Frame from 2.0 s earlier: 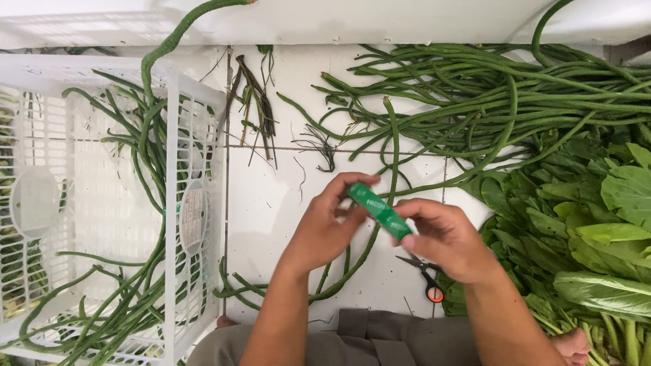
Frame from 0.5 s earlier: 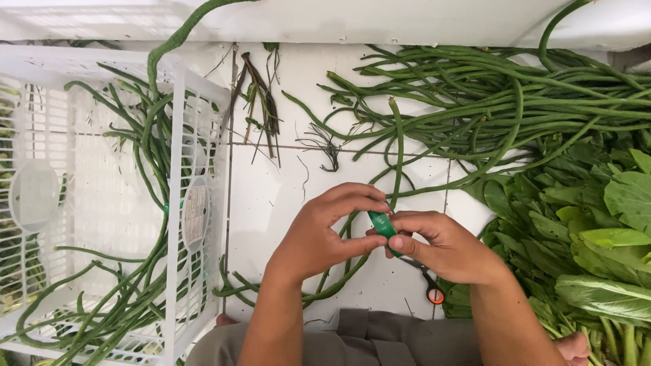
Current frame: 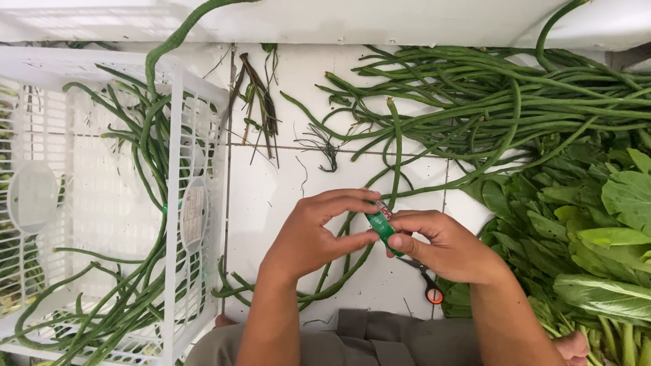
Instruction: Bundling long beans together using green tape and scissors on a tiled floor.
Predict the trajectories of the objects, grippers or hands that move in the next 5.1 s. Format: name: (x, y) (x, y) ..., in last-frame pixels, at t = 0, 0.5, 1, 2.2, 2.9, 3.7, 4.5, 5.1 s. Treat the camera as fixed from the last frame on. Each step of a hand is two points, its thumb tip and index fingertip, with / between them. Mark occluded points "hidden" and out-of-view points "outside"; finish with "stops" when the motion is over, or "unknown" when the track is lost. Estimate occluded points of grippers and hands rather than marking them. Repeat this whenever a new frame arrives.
green tape roll: (386, 228) (387, 207) (387, 219) (386, 221) (386, 210) (359, 218) (363, 206) (362, 210)
black and orange scissors: (428, 281) (428, 281) (428, 281) (428, 281) (428, 281) (428, 281) (417, 209) (426, 207)
left hand: (376, 238)/(378, 211) (369, 216)/(370, 218) (370, 229)/(377, 219) (374, 235)/(374, 215) (367, 214)/(362, 216) (336, 192)/(339, 194) (332, 192)/(336, 193) (337, 196)/(339, 197)
right hand: (392, 239)/(376, 245) (387, 227)/(375, 233) (391, 236)/(376, 244) (398, 240)/(378, 237) (386, 239)/(373, 237) (406, 260)/(412, 238) (415, 220)/(412, 194) (439, 225)/(440, 199)

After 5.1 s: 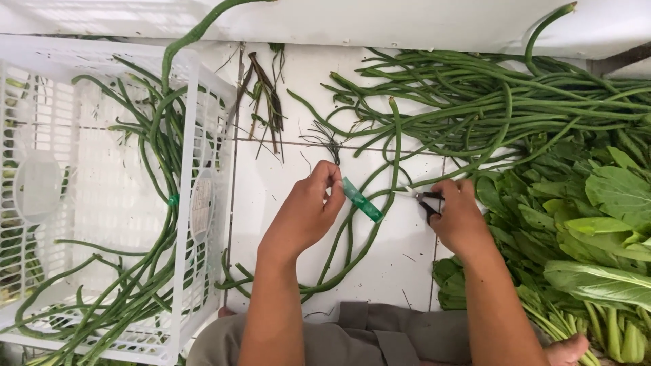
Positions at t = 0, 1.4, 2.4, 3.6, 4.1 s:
green tape roll: (362, 200) (365, 216) (361, 242) (363, 242) (430, 264)
black and orange scissors: (422, 199) (412, 212) (439, 235) (447, 198) (447, 198)
strip of green tape: (342, 185) (356, 192) (353, 171) (350, 174) (361, 183)
left hand: (338, 186)/(339, 187) (352, 192)/(352, 197) (345, 187)/(351, 182) (339, 175)/(355, 173) (350, 185)/(367, 179)
right hand: (434, 219)/(435, 194) (420, 236)/(425, 202) (453, 258)/(449, 236) (370, 247)/(384, 232) (420, 216)/(415, 190)

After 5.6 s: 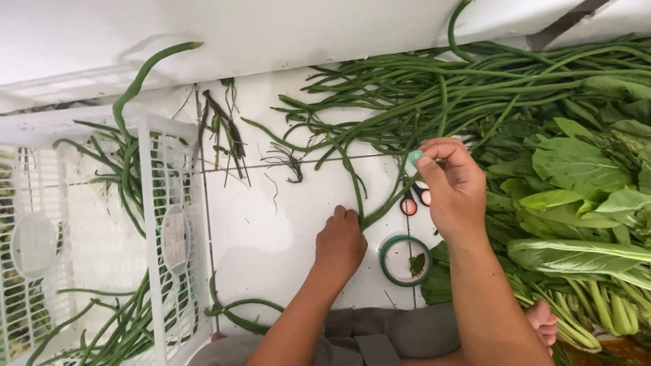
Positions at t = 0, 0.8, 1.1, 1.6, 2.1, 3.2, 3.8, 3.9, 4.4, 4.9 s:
taped bundle of long beans: (362, 222) (324, 209) (338, 206) (350, 205) (348, 205) (328, 195) (334, 197) (335, 198) (348, 199) (344, 199)
strip of green tape: (415, 158) (451, 153) (366, 186) (358, 198) (358, 199) (350, 193) (346, 197) (346, 199) (355, 202) (351, 198)
left hand: (359, 236)/(352, 221) (312, 187)/(337, 182) (327, 191)/(356, 180) (353, 209)/(371, 198) (348, 206)/(365, 207) (324, 185)/(344, 208) (324, 199)/(340, 180) (326, 199)/(341, 181) (338, 201)/(339, 199) (339, 193)/(340, 195)
right hand: (421, 158)/(422, 161) (459, 157)/(459, 154) (372, 184)/(374, 188) (351, 194)/(359, 208) (352, 202)/(350, 211) (360, 193)/(364, 191) (359, 199)/(363, 204) (359, 198)/(362, 204) (357, 196)/(360, 205) (353, 193)/(355, 200)

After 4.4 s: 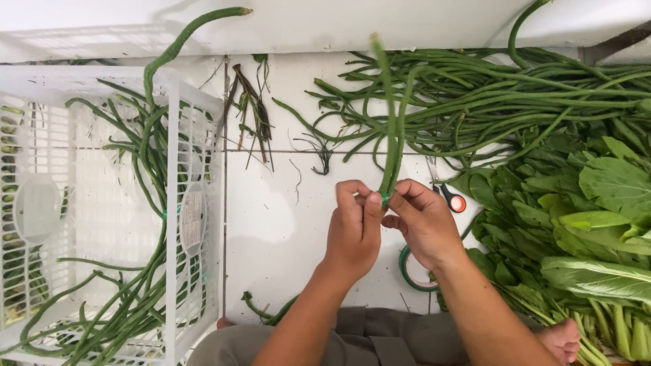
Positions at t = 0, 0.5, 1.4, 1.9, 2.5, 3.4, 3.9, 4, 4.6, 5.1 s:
taped bundle of long beans: (386, 195) (380, 194) (372, 189) (378, 196) (378, 199) (396, 222) (413, 240) (410, 246) (268, 232) outside
strip of green tape: (386, 198) (380, 194) (374, 189) (378, 196) (377, 200) (395, 222) (413, 240) (408, 246) (270, 229) outside
left hand: (371, 195)/(370, 194) (369, 187)/(368, 189) (369, 192)/(375, 185) (367, 196)/(386, 183) (364, 198)/(387, 182) (371, 214)/(373, 195) (388, 230)/(409, 255) (395, 237)/(410, 258) (270, 245)/(276, 243) outside
right hand: (387, 193)/(388, 203) (383, 189)/(384, 196) (382, 191)/(386, 198) (386, 200)/(389, 210) (382, 201)/(381, 202) (396, 235)/(395, 214) (408, 255)/(423, 238) (407, 261)/(421, 242) (382, 233)/(370, 191) (374, 221)/(360, 204)

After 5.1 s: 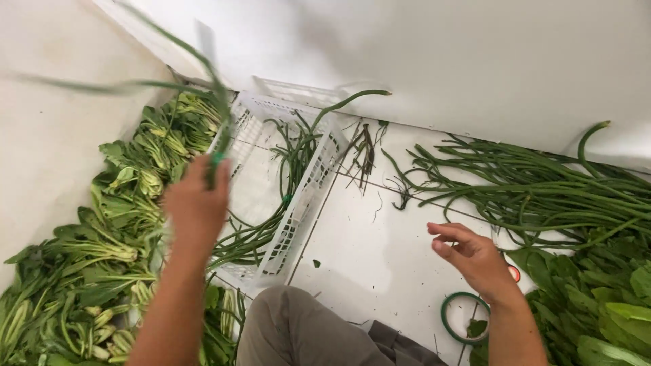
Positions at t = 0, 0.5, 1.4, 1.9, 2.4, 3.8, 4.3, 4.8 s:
taped bundle of long beans: (218, 158) (286, 181) (320, 154) stops
loose bunch of long beans: hidden hidden (572, 235) (490, 245) (406, 209) (395, 201) (423, 236) (423, 228)
left hand: (225, 167)/(216, 163) (283, 215)/(279, 205) (423, 206)/(428, 201) (423, 209)/(439, 236) (404, 201)/(418, 206) (388, 191)/(395, 188) (420, 213)/(431, 220) (421, 211)/(433, 219)
right hand: (435, 245)/(428, 232) (425, 250)/(426, 233) (537, 243)/(554, 229) (457, 267)/(455, 264) (464, 284)/(461, 259) (533, 247)/(555, 237) (540, 238)/(532, 234) (529, 245)/(526, 254)

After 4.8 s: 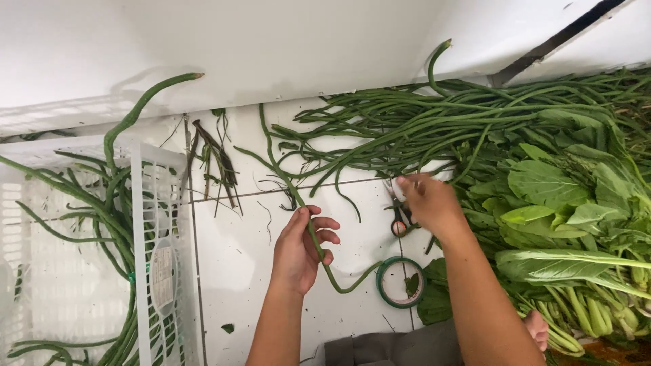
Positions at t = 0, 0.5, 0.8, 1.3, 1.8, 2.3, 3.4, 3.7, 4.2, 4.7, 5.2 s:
loose bunch of long beans: (310, 226) (309, 225) (308, 224) (301, 235) (268, 232) (301, 229) (351, 244) (408, 252) (425, 237) (413, 209) (305, 229)
left hand: (300, 209)/(315, 210) (298, 207)/(314, 209) (300, 209)/(316, 210) (286, 206)/(312, 195) (255, 223)/(266, 232) (296, 208)/(313, 212) (357, 261)/(358, 287) (348, 302)/(343, 292) (373, 298)/(359, 226) (357, 276)/(339, 222) (311, 230)/(311, 224)
right hand: (406, 186)/(406, 193) (410, 172)/(431, 160) (420, 160)/(417, 161) (342, 326)/(335, 328) (450, 156)/(472, 148) (462, 145)/(459, 147) (358, 231)/(337, 238) (497, 176)/(467, 203) (438, 209)/(423, 227) (417, 178)/(405, 197) (394, 252)/(386, 240)

